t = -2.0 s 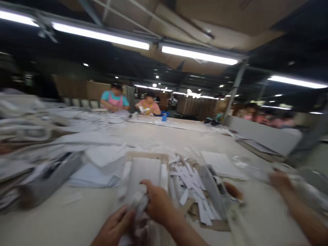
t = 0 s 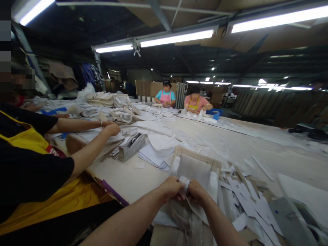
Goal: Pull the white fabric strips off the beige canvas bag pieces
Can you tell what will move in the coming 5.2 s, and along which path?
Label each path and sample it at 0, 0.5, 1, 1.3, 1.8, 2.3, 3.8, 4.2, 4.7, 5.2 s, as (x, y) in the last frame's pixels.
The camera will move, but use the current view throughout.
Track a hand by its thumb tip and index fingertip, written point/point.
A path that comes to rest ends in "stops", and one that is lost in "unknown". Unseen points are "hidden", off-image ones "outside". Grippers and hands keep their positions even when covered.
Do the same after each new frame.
white fabric-wrapped bag strap: (184, 184) (183, 186) (179, 181) (184, 183) (182, 190) (186, 184) (185, 192) stops
brown cardboard strip: hidden hidden hidden hidden hidden hidden (262, 207) (243, 196) (234, 205) (242, 235)
left hand: (185, 186)/(187, 188) (185, 186)/(185, 187) (186, 191)/(183, 191) (186, 183)/(185, 185) (183, 181)/(186, 185) (187, 185)/(186, 182) stops
right hand: (181, 181)/(183, 191) (190, 182)/(188, 183) (176, 165)/(178, 169) (184, 181)/(186, 182) (184, 194)/(184, 194) (186, 199)/(186, 194) (283, 225)/(277, 228) (256, 209)/(255, 216) (248, 220)/(247, 214) unknown

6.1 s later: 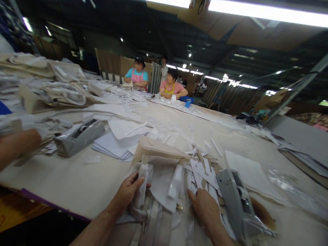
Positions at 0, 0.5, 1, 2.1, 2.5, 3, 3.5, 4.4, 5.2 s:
right hand: (191, 190)/(196, 198) (189, 192)/(196, 198) (189, 193)/(194, 196) (208, 194)/(207, 198) (220, 192)/(219, 194) (232, 184)/(235, 178) (163, 179)/(161, 178) (154, 176)/(152, 170) (149, 175)/(148, 168)

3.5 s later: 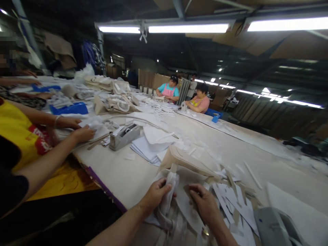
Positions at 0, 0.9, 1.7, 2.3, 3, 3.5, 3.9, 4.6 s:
left hand: (174, 185)/(175, 183) (172, 188)/(171, 183) (173, 188)/(170, 181) (172, 189)/(170, 184) (171, 190)/(167, 184) (172, 192)/(173, 185) (173, 191)/(173, 185) (171, 190)/(169, 182)
right hand: (192, 191)/(189, 190) (182, 186)/(180, 180) (178, 183)/(177, 176) (180, 190)/(180, 194) (177, 188)/(177, 190) (177, 186)/(178, 189) (178, 186)/(179, 190) (175, 185)/(175, 186)

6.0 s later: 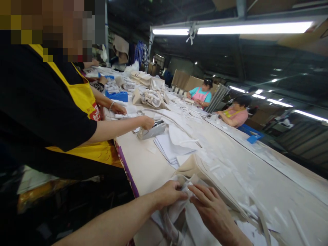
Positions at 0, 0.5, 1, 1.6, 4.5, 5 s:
white fabric-wrapped bag strap: (186, 193) (180, 189) (180, 186) (182, 190) (183, 200) (183, 202)
left hand: (188, 199)/(191, 195) (185, 195)/(185, 197) (187, 191)/(185, 195) (187, 192)/(186, 196) (189, 196)/(186, 187) (189, 196)/(188, 190)
right hand: (193, 203)/(189, 201) (184, 187)/(188, 193) (187, 190)/(180, 183) (187, 188)/(183, 190) outside outside

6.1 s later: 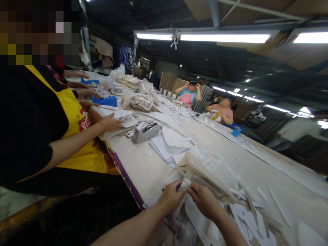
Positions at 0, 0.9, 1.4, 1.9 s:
right hand: (189, 189)/(188, 193) (192, 194)/(192, 197) (193, 192)/(192, 185) (191, 189)/(188, 178)

